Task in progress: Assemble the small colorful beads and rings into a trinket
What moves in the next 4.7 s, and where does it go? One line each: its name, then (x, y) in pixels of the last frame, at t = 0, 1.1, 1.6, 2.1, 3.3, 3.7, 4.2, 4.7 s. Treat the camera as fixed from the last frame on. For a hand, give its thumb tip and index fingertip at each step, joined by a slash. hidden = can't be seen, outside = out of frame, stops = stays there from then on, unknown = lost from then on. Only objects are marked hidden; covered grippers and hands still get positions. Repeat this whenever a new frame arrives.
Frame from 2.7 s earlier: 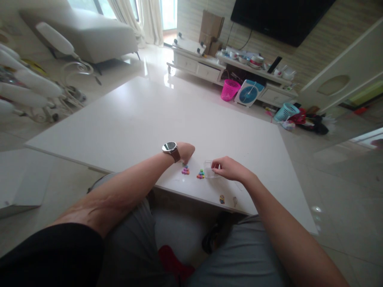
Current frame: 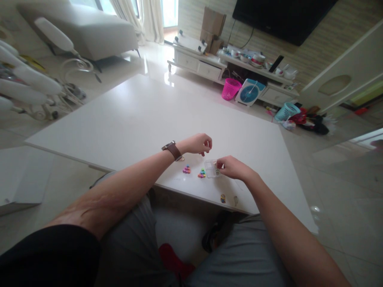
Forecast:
small gold ring: (181, 159) (181, 159) (181, 159) (181, 159) (181, 158) (181, 158) (182, 160) (206, 155)
left hand: (208, 152)/(210, 151) (207, 151)/(209, 151) (205, 150)/(206, 150) (205, 150)/(207, 150) (176, 160)/(176, 157) (181, 160)/(181, 157) (182, 160)/(182, 158) (208, 157)/(206, 153)
right hand: (223, 171)/(219, 172) (222, 166)/(219, 169) (223, 170)/(218, 173) (222, 168)/(218, 171) (222, 166)/(218, 168) (221, 167)/(218, 169) (220, 168)/(217, 170) (212, 157)/(210, 157)

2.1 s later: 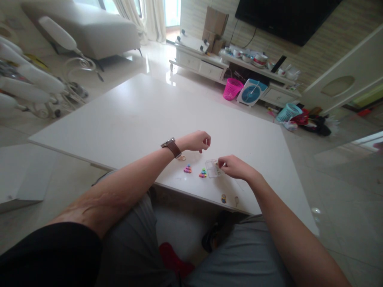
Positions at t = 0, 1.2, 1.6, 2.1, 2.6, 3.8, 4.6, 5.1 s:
small gold ring: (182, 159) (182, 157) (182, 158) (183, 159) (208, 155) (219, 169) stops
left hand: (207, 149)/(208, 150) (177, 159)/(177, 157) (182, 160)/(182, 157) (183, 159)/(183, 158) (209, 157)/(207, 153) (203, 148)/(206, 150) stops
right hand: (223, 168)/(219, 171) (223, 166)/(219, 168) (223, 166)/(219, 169) (221, 168)/(219, 170) (213, 157)/(211, 157) (222, 169)/(220, 170) stops

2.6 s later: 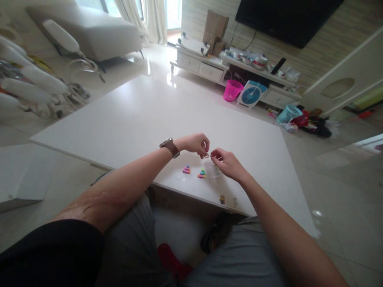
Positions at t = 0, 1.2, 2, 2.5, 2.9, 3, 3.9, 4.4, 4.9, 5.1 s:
small gold ring: (206, 155) (218, 170) stops
left hand: (208, 157)/(206, 154) (202, 149)/(205, 150) (201, 149)/(204, 150) stops
right hand: (212, 158)/(210, 157) (221, 170)/(219, 171) (222, 171)/(218, 172) (221, 169)/(218, 170) (221, 171)/(220, 170) (220, 172)/(220, 171) (220, 165)/(218, 166) (221, 171)/(220, 172) (220, 173)/(220, 174) (218, 174)/(219, 174)

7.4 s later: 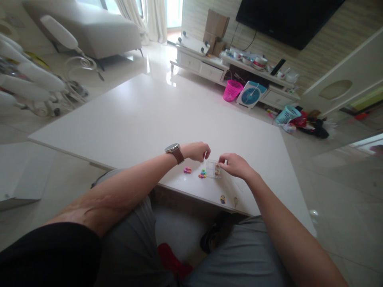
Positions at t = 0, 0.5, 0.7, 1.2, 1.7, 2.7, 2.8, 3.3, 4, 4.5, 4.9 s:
blue bead: (204, 157) (211, 161) (210, 165) stops
purple bead: (187, 169) (187, 169) (187, 169) (187, 169) (187, 169) (187, 168) (187, 168) (208, 163) hidden hidden (210, 169)
left hand: (201, 160)/(206, 160) (210, 161)/(216, 162) (206, 157)/(212, 158) (197, 161)/(198, 161) (187, 171)/(191, 169) (185, 174)/(190, 170) (185, 171)/(189, 168) (205, 163)/(211, 165) (210, 167)/(212, 169) (209, 165)/(211, 169) (206, 157)/(211, 161)
right hand: (221, 164)/(220, 166) (220, 164)/(220, 165) (219, 165)/(217, 166) (217, 168)/(212, 166) (217, 167)/(213, 165) (214, 169)/(211, 168) (215, 169)/(211, 168) (217, 163)/(215, 163) stops

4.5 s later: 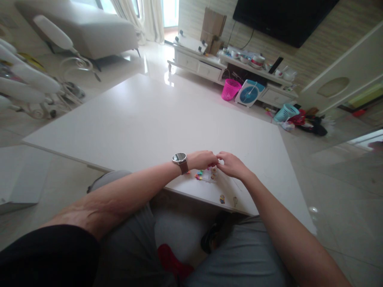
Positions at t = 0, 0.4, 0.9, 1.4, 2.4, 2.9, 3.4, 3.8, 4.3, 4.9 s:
left hand: (208, 165)/(210, 169) (205, 157)/(210, 161) (203, 155)/(205, 158) stops
right hand: (217, 164)/(215, 164) (215, 165)/(213, 164) (215, 165)/(213, 165) (215, 166)/(213, 165) (214, 166)/(213, 166) (214, 166)/(221, 169) stops

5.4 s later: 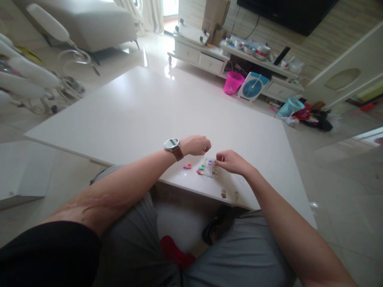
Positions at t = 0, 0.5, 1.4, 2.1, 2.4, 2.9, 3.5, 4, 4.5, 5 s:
pink bead: (189, 164) (189, 164) (189, 165) (189, 165) (189, 164) (207, 153) (211, 161) (210, 164) stops
left hand: (204, 151)/(205, 154) (204, 152)/(205, 154) (190, 171)/(191, 164) (185, 168)/(190, 166) (185, 168)/(190, 166) (203, 155)/(207, 157) (207, 158)/(210, 161) (204, 154)/(210, 154) stops
right hand: (215, 162)/(220, 166) (215, 162)/(220, 166) (215, 162)/(220, 166) (215, 163)/(219, 167) (215, 163)/(219, 166) (216, 162)/(219, 165) (216, 162)/(216, 165) (214, 162)/(211, 162) (211, 163)/(208, 162) (210, 162)/(208, 161)

